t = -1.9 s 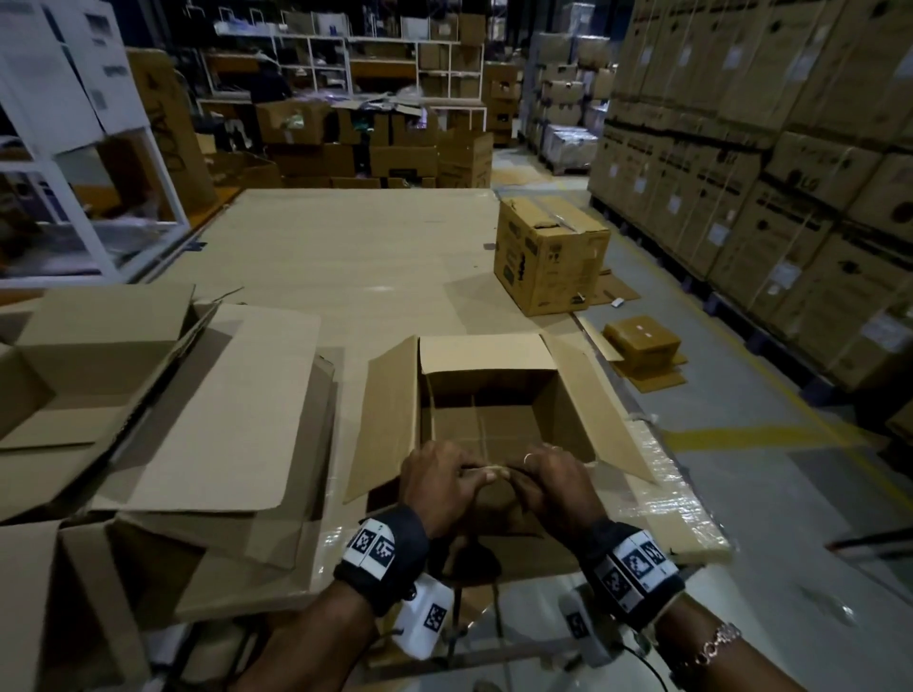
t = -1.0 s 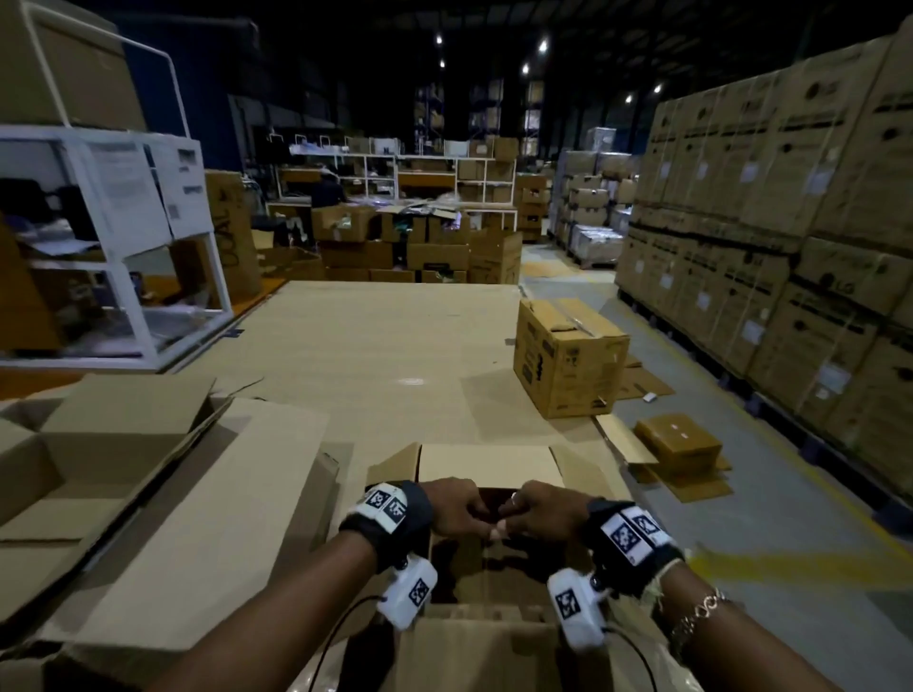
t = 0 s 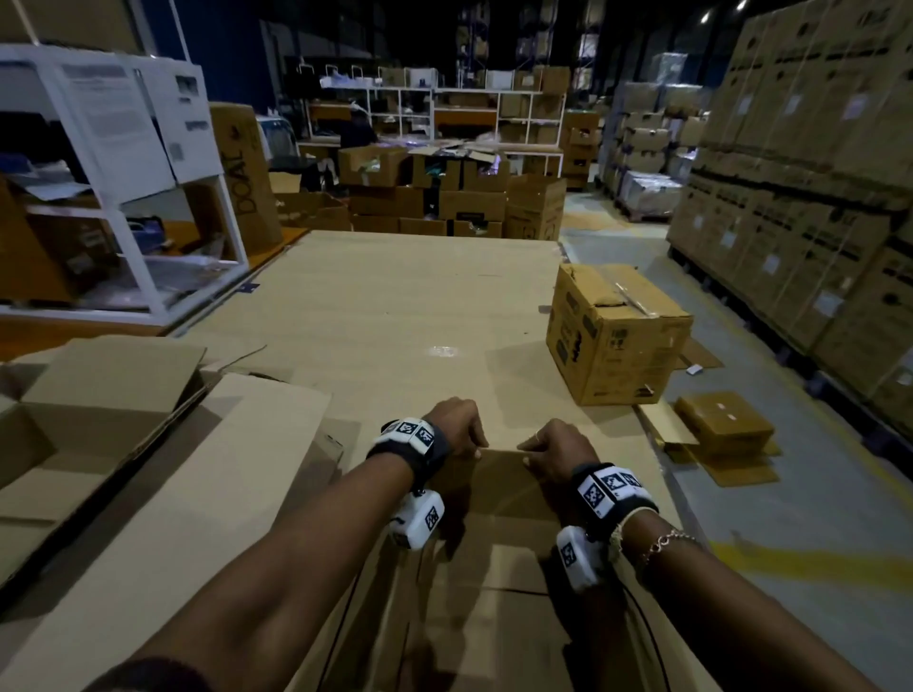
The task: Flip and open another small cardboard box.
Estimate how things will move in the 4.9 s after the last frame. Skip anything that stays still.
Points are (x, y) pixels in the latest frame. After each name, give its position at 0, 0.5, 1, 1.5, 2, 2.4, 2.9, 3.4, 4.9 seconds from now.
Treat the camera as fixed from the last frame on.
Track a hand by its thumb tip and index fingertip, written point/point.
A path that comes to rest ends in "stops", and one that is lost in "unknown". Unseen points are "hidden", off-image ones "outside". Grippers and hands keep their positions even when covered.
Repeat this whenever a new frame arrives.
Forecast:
plain brown cardboard box: (492, 578) (487, 572) (491, 580) (498, 584) (500, 611) (503, 622) (500, 678) (520, 681) outside
left hand: (478, 456)/(483, 442) (485, 450)/(482, 442) (454, 463)/(457, 447) (440, 456)/(442, 441) (389, 505)/(359, 492) (370, 527)/(347, 511) (395, 599)/(398, 516) (340, 620)/(389, 584) outside
right hand: (527, 461)/(521, 451) (511, 460)/(507, 451) (532, 463)/(531, 456) (560, 465)/(554, 453) (626, 550)/(636, 524) (660, 601)/(681, 589) (672, 585)/(645, 525) (702, 629)/(657, 596) outside

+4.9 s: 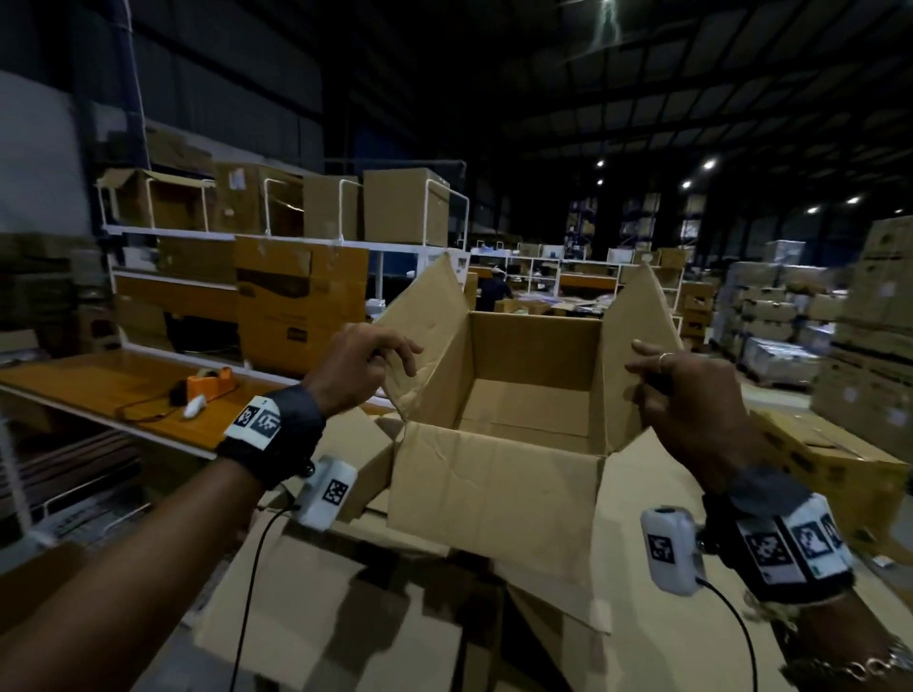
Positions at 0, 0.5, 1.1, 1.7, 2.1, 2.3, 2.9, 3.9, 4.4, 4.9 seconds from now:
plain brown cardboard box: (521, 407) (469, 399) (447, 466) (448, 507) (454, 515) (455, 517) (459, 521) (479, 459) stops
left hand: (388, 370)/(409, 372) (328, 359)/(341, 359) (296, 415)/(318, 420) (303, 438)/(318, 439) (309, 453)/(316, 432) (314, 462)/(316, 443) (330, 476)/(331, 455) (341, 475)/(350, 457) (418, 517)/(444, 485) (678, 624)/(675, 602)
right hand: (638, 400)/(627, 370) (529, 383)/(523, 363) (474, 428)/(468, 416) (461, 459)/(455, 448) (466, 484)/(474, 468) (463, 493)/(481, 480) (446, 516)/(475, 509) (399, 488)/(449, 477) (510, 533)/(552, 509) outside/(797, 674)

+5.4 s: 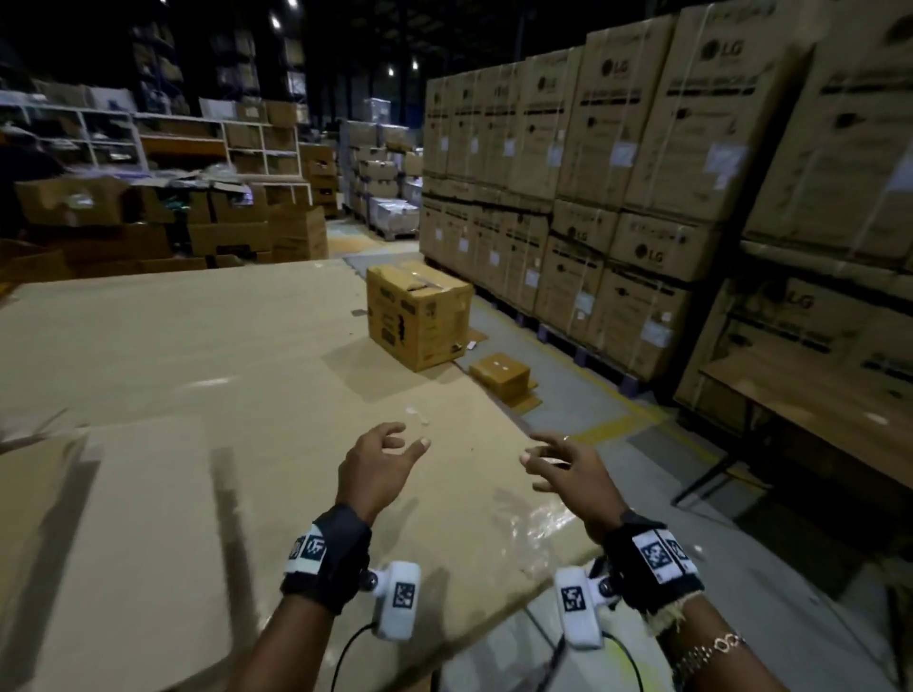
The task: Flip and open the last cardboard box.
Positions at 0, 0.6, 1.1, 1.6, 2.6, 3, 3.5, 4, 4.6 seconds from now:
yellow-brown printed cardboard box: (418, 314) (418, 314) (418, 314) (424, 311) (431, 356) (439, 403) (441, 426) (430, 429) (406, 418)
left hand: (428, 436)/(410, 425) (443, 337)/(414, 326) (445, 316)/(417, 305) (434, 313)/(412, 291) (416, 345)/(399, 328) (416, 397)/(395, 374) (411, 414)/(401, 405) (428, 409)/(406, 426) (414, 494)/(390, 450)
right hand: (524, 455)/(527, 434) (511, 324)/(513, 315) (471, 299)/(475, 289) (451, 300)/(459, 282) (467, 330)/(467, 310) (483, 374)/(482, 352) (498, 406)/(499, 382) (483, 395)/(483, 396) (481, 465)/(477, 418)

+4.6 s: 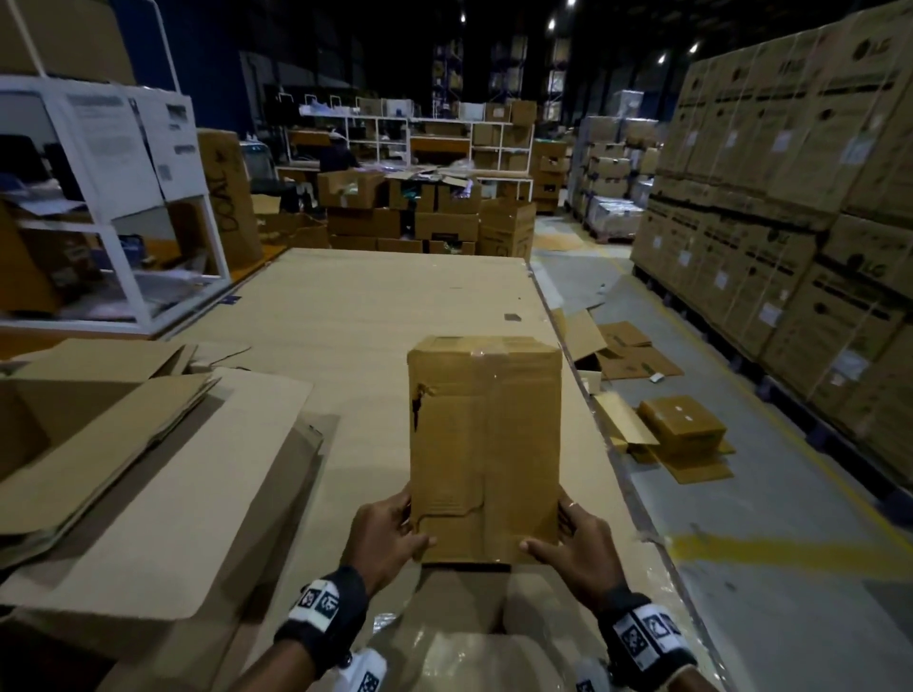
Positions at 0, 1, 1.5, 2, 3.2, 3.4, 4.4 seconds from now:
yellow-brown printed cardboard box: (485, 449) (483, 458) (480, 447) (476, 451) (474, 512) (473, 508) (486, 508)
left hand: (433, 544)/(428, 484) (428, 414)/(412, 403) (435, 433)/(429, 426) (415, 546)/(400, 492) (452, 525)/(424, 457) (451, 516)/(423, 448) (548, 469)/(574, 453)
right hand: (521, 548)/(544, 487) (546, 414)/(537, 432) (533, 446)/(540, 430) (522, 562)/(545, 486) (482, 534)/(497, 469) (489, 514)/(505, 461) (590, 507)/(594, 491)

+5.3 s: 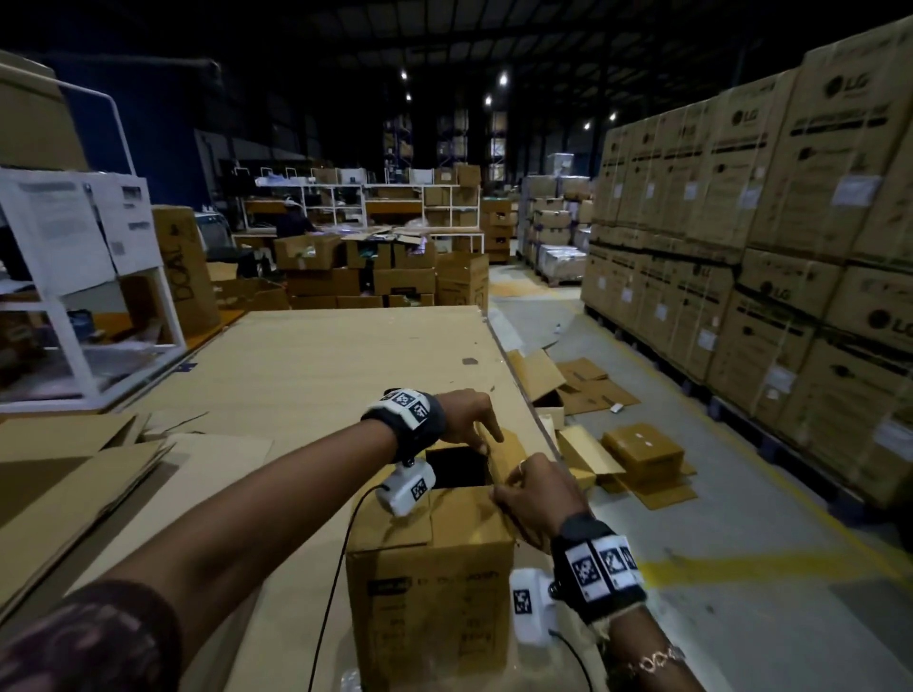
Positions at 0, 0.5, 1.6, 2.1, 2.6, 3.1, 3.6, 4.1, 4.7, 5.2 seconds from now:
yellow-brown printed cardboard box: (435, 549) (440, 546) (429, 532) (427, 532) (417, 538) (422, 547) (425, 532) (419, 521) (416, 540) (396, 540)
left hand: (483, 450)/(499, 438) (491, 466)/(499, 462) (431, 513)/(424, 485) (406, 535)/(397, 503) (325, 538)/(308, 517) (339, 535)/(342, 545) (356, 504)/(346, 506) (361, 499)/(345, 496) (408, 497)/(397, 488) (391, 469)/(391, 465)
right hand: (488, 488)/(511, 481) (499, 481)/(510, 485) (453, 456)/(446, 441) (445, 470)/(423, 467) (367, 463)/(325, 474) (375, 476)/(365, 482) (368, 469)/(356, 468) (369, 467)/(354, 456) (424, 490)/(425, 473) (429, 469)/(428, 462)

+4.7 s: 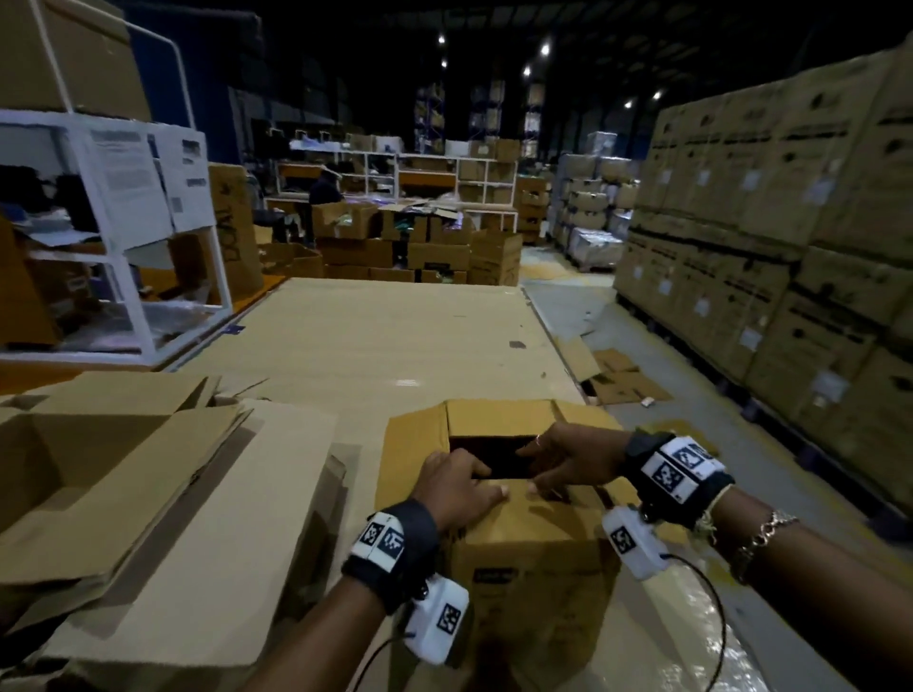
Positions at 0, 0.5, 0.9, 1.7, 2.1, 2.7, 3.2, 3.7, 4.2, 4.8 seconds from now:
yellow-brown printed cardboard box: (521, 535) (530, 540) (542, 555) (548, 551) (542, 549) (539, 538) (519, 500) (518, 475) (508, 491) (510, 504)
left hand: (509, 488)/(490, 476) (513, 462)/(508, 457) (523, 569)/(516, 537) (517, 564)/(507, 543) (516, 567)/(507, 545) (503, 420)/(502, 404) (499, 442)/(492, 446) (494, 382)/(494, 364) (481, 411)/(486, 397) (471, 410)/(476, 398)
right hand: (526, 483)/(519, 463) (555, 466)/(550, 457) (577, 592)/(558, 544) (579, 570)/(560, 548) (578, 564)/(558, 550) (576, 414)/(557, 401) (532, 447)/(547, 460) (521, 387)/(523, 385) (520, 413)/(506, 400) (535, 410)/(523, 398)

